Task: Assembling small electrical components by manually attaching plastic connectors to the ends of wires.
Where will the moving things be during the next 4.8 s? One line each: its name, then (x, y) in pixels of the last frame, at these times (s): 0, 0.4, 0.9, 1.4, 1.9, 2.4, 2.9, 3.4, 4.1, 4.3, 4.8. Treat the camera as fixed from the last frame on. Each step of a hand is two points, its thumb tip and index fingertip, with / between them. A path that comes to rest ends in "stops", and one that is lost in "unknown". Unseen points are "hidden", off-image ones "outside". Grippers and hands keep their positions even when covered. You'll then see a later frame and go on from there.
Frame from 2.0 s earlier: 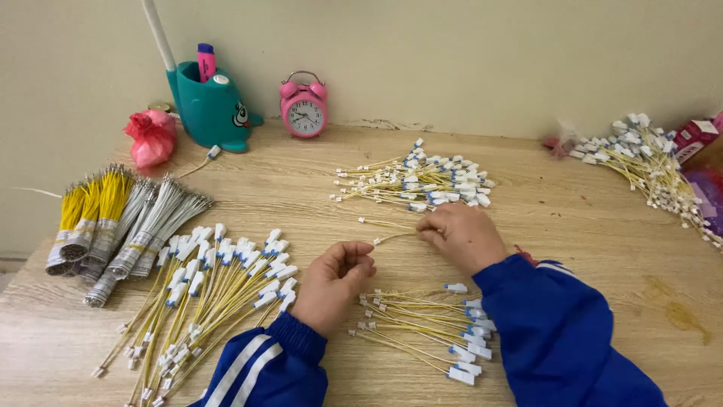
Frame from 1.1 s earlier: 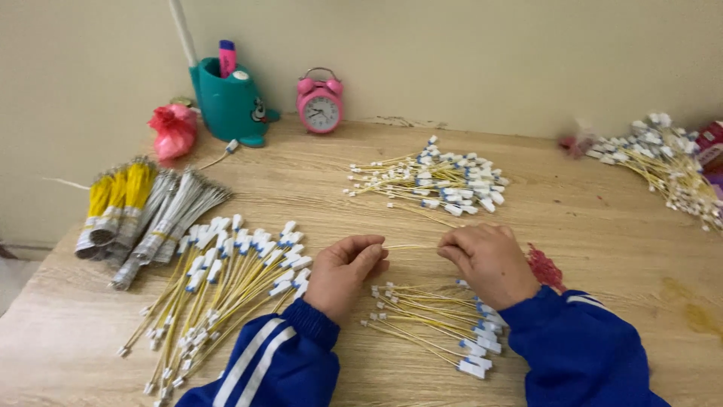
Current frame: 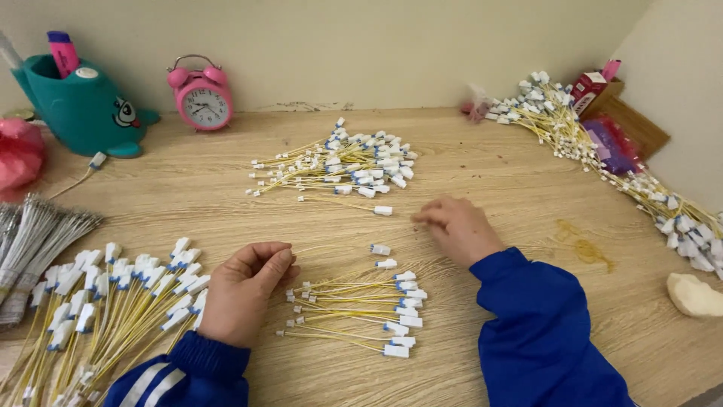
right hand: (427, 221)/(413, 222) (416, 228)/(419, 225) (413, 228)/(416, 230) (421, 217)/(416, 218) (412, 225)/(416, 231) (411, 226)/(411, 226) (411, 219)/(412, 228) (408, 215)/(412, 223) (402, 225)/(405, 229) (405, 219)/(406, 223) (400, 222)/(400, 231)

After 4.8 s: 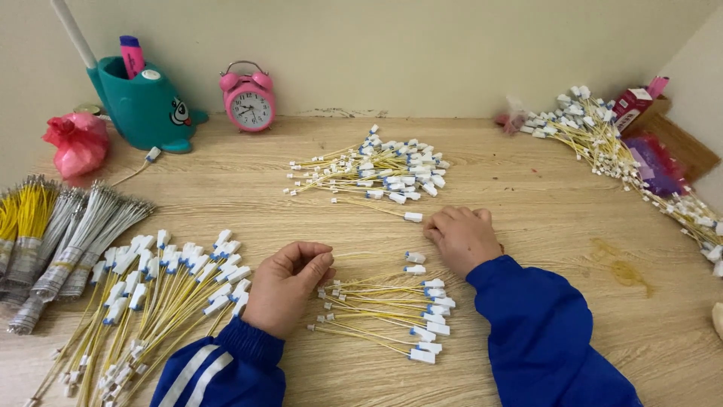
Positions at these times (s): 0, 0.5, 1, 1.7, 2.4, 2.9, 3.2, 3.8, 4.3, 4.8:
yellow wire with white connectors: (376, 253) (361, 253) (357, 259) (347, 263) (348, 267) (360, 267) (366, 271) (362, 264) (358, 268) (359, 255)
right hand: (429, 229)/(428, 238) (363, 243)/(363, 236) (334, 252)/(329, 256) (334, 255)/(322, 251) (355, 243)/(345, 230) (373, 259)/(373, 255) (368, 265)/(367, 260) (367, 250)/(363, 241) (350, 250)/(347, 247) (347, 257)/(337, 245)

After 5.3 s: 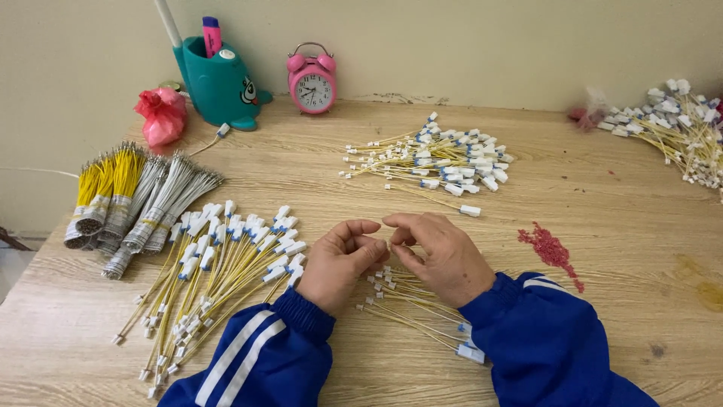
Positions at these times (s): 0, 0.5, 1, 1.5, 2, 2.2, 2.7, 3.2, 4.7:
yellow wire with white connectors: (433, 198) (433, 198) (433, 198) (433, 198) (433, 198) (433, 198) (433, 198) (429, 194) (425, 243)
left hand: (386, 244)/(377, 230) (384, 245)/(374, 229) (380, 241)/(373, 227) (381, 242)/(375, 225) (379, 240)/(374, 223) (380, 243)/(375, 224) (388, 245)/(382, 226) (387, 257)/(394, 248) (374, 240)/(379, 230)
right hand: (398, 246)/(386, 220) (394, 249)/(384, 223) (394, 245)/(387, 230) (389, 246)/(383, 243) (391, 242)/(387, 239) (390, 247)/(383, 242) (399, 249)/(395, 245) (428, 198)/(435, 194) (527, 239)/(506, 232)

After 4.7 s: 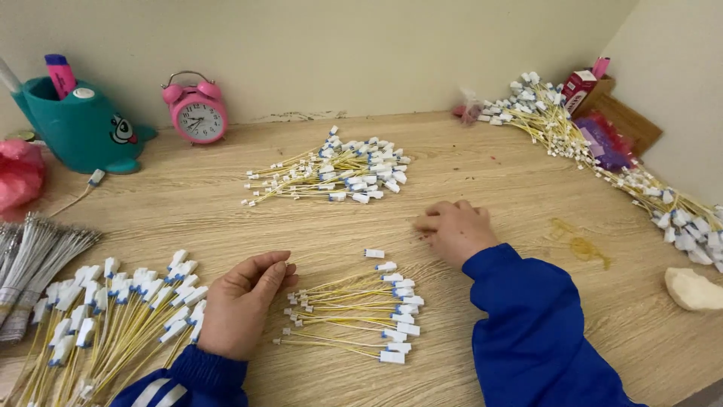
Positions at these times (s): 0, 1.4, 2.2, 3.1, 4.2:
yellow wire with white connectors: (336, 259) (339, 258) (310, 269) (304, 276) (315, 270)
right hand: (432, 234)/(414, 230) (402, 222)/(405, 222) (302, 247)/(301, 255) (290, 255)/(282, 254) (293, 264)/(288, 263)

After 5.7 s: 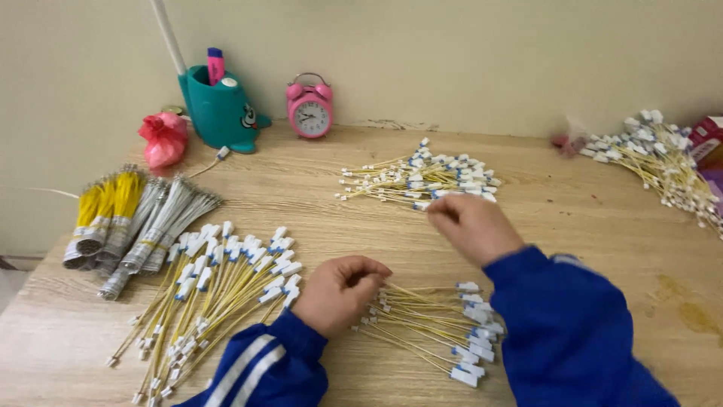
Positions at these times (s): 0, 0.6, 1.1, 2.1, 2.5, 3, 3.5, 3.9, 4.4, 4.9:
yellow wire with white connectors: hidden (388, 184) (410, 210) (417, 261) (418, 261) (420, 261) (420, 264) (412, 267) (405, 270) (402, 266)
left hand: (379, 278)/(389, 278) (385, 274)/(383, 284) (365, 251)/(363, 232) (367, 257)/(368, 258) (369, 258)/(370, 257) (371, 260)/(372, 260) (373, 258)/(374, 259) (375, 256)/(374, 254) (373, 255)/(374, 253) (374, 252)/(367, 247)
right hand: (430, 215)/(427, 215) (383, 180)/(384, 183) (419, 199)/(415, 193) (510, 254)/(509, 254) (494, 232)/(492, 231) (490, 232)/(490, 239) (476, 233)/(478, 234) (416, 249)/(408, 246) (390, 263)/(386, 262) (386, 264)/(378, 248)

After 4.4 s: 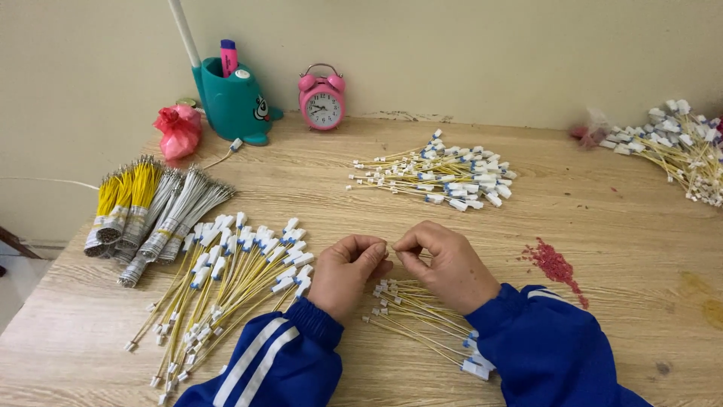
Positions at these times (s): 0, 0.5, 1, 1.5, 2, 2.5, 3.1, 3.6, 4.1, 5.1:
small bunch of yellow wires with connectors: (429, 322) (429, 322) (429, 322) (429, 322) (429, 322) (429, 322) (429, 322) (429, 322) (429, 322) (409, 286)
left hand: (384, 246)/(385, 244) (385, 243)/(377, 238) (387, 244)/(380, 238) (383, 245)/(376, 235) (380, 244)/(374, 235) (378, 244)/(372, 235) (377, 243)/(373, 233) (379, 243)/(374, 232) (384, 246)/(382, 238) (350, 309)/(356, 299)
right hand: (401, 254)/(397, 252) (397, 254)/(389, 238) (392, 255)/(390, 231) (393, 256)/(392, 248) (391, 252)/(390, 246) (392, 249)/(386, 248) (389, 251)/(383, 247) (395, 254)/(389, 247) (391, 254)/(389, 250) (523, 265)/(517, 252)

